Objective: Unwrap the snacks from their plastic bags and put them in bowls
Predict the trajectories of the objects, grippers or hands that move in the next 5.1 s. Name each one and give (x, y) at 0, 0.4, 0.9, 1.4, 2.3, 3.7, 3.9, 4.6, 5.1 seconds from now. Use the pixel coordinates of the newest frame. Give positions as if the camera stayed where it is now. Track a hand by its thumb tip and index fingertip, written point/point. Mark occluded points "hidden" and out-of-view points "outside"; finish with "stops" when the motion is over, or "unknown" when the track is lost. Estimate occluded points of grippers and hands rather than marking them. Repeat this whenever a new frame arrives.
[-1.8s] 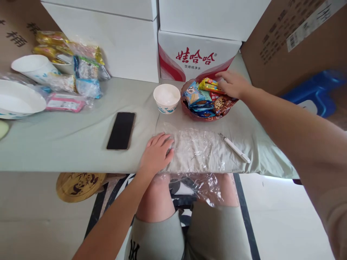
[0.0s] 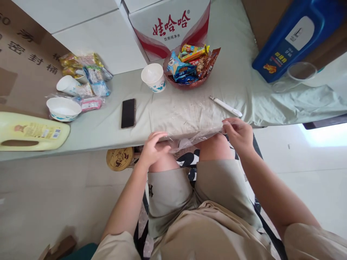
empty clear plastic bag: (194, 134) (191, 133) (183, 120) (182, 121) (181, 118) (183, 116) (183, 114) (183, 118) (185, 117)
left hand: (171, 146)/(169, 136) (164, 143)/(165, 144) (153, 123)/(152, 125) (152, 122)/(152, 122) (150, 114)/(152, 121) (146, 115)/(150, 119) (147, 115)/(151, 118) (152, 118)/(153, 121) (151, 111)/(154, 113)
right hand: (223, 122)/(221, 123) (219, 122)/(218, 124) (209, 106)/(208, 110) (208, 104)/(207, 108) (205, 108)/(207, 114) (213, 108)/(212, 108) (214, 108)/(212, 107) (211, 110)/(210, 108) (212, 110)/(212, 105)

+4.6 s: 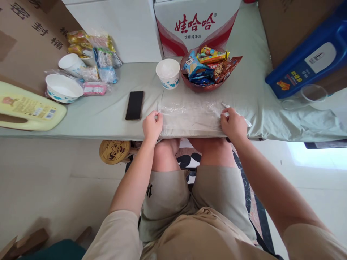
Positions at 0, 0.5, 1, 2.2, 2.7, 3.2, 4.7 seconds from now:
empty clear plastic bag: (191, 119) (194, 117) (193, 121) (194, 121) (201, 122) (203, 123) (195, 120)
left hand: (161, 114)/(162, 118) (162, 106)/(164, 109) (165, 114)/(168, 106) (190, 114)/(192, 112) (194, 114)/(190, 112) (195, 119)/(188, 124) (194, 118)/(188, 110)
right hand: (223, 116)/(221, 113) (223, 116)/(223, 111) (220, 136)/(217, 125) (204, 119)/(204, 114) (215, 112)/(217, 114) (213, 106)/(210, 95) (201, 118)/(201, 119)

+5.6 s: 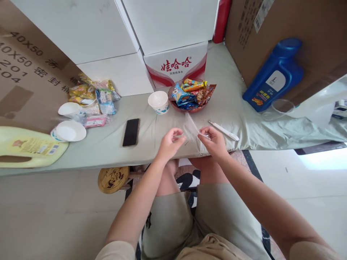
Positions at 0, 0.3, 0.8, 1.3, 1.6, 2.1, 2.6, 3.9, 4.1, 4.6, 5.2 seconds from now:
empty clear plastic bag: (191, 133) (191, 136) (161, 100) (161, 100) (182, 97) stops
red bowl of snacks: (190, 97) (190, 97) (190, 97) (190, 97) (190, 97) (196, 98) (225, 83) (221, 56) (216, 40) (216, 40) hidden
left hand: (185, 137)/(181, 132) (189, 127)/(188, 129) (156, 101)/(157, 100) (162, 100)/(163, 98) (166, 113)/(169, 112) (177, 127)/(179, 124) (196, 113)/(197, 111) (185, 121)/(187, 118) (185, 121)/(187, 118) (187, 123)/(189, 120) (100, 128)/(97, 123)
right hand: (198, 135)/(202, 136) (197, 133)/(196, 134) (203, 135)/(201, 139) (202, 136)/(200, 140) (196, 124)/(193, 121) (198, 115)/(201, 116) (218, 109)/(217, 106) (217, 82)/(216, 81) (211, 81)/(211, 78) (201, 113)/(195, 108) (158, 134)/(155, 130)

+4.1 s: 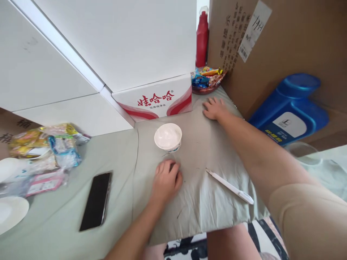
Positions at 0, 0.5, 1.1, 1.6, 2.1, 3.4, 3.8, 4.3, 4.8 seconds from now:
white square bowl: hidden hidden (11, 181) (6, 178) (46, 155) (47, 150) (34, 155) (21, 151) outside
clear bag of gold-wrapped snacks: (28, 144) (28, 144) (28, 144) (28, 144) (28, 144) (13, 154) outside (31, 168) (31, 168)
left hand: (177, 172)/(180, 167) (180, 177)/(183, 169) (48, 204)/(44, 194) (22, 184)/(30, 173) (53, 157)/(58, 154) (42, 155)/(44, 151) (13, 152)/(14, 149) outside outside
right hand: (203, 111)/(203, 106) (199, 164)/(189, 155) (140, 200)/(137, 189) (141, 201)/(138, 191) (140, 199)/(138, 192) stops

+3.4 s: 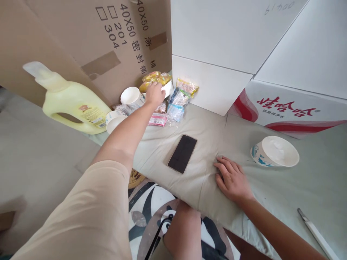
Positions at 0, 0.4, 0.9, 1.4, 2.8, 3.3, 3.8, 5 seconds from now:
white square bowl: (166, 89) (165, 88) (165, 81) (208, 32) (238, 129) stops
clear bag of blue snacks: (175, 113) (175, 113) (175, 113) (175, 113) (180, 114) (181, 114) hidden (242, 172)
clear bag of gold-wrapped snacks: (155, 79) (161, 72) (164, 97) stops
left hand: (164, 91)/(163, 88) (164, 79)/(163, 77) (155, 58)/(157, 61) (217, 48)/(213, 41) (183, 113)/(178, 107) (188, 120)/(181, 112) unknown
right hand: (217, 173)/(214, 166) (217, 173)/(214, 166) (218, 173)/(215, 166) (219, 173)/(215, 166) (220, 173)/(215, 166) (220, 173)/(216, 165) (220, 173)/(216, 165) (248, 190)/(251, 169)

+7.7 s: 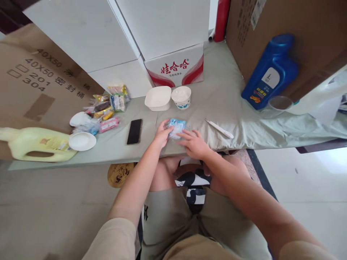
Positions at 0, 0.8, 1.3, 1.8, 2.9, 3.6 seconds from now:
clear bag of blue snacks: (177, 128) (169, 122) (153, 118) (182, 130) (173, 134) (174, 135)
white utility knife: (220, 129) (184, 120) (187, 124) (206, 116) stops
left hand: (175, 127)/(170, 121) (167, 127)/(164, 118) (156, 122)/(148, 117) (178, 130)/(176, 121) (155, 136)/(154, 135) (158, 138)/(158, 138)
right hand: (188, 144)/(178, 141) (185, 124)/(186, 129) (187, 126)/(188, 128) (196, 125)/(193, 118) (175, 144)/(171, 143) (178, 142)/(180, 128)

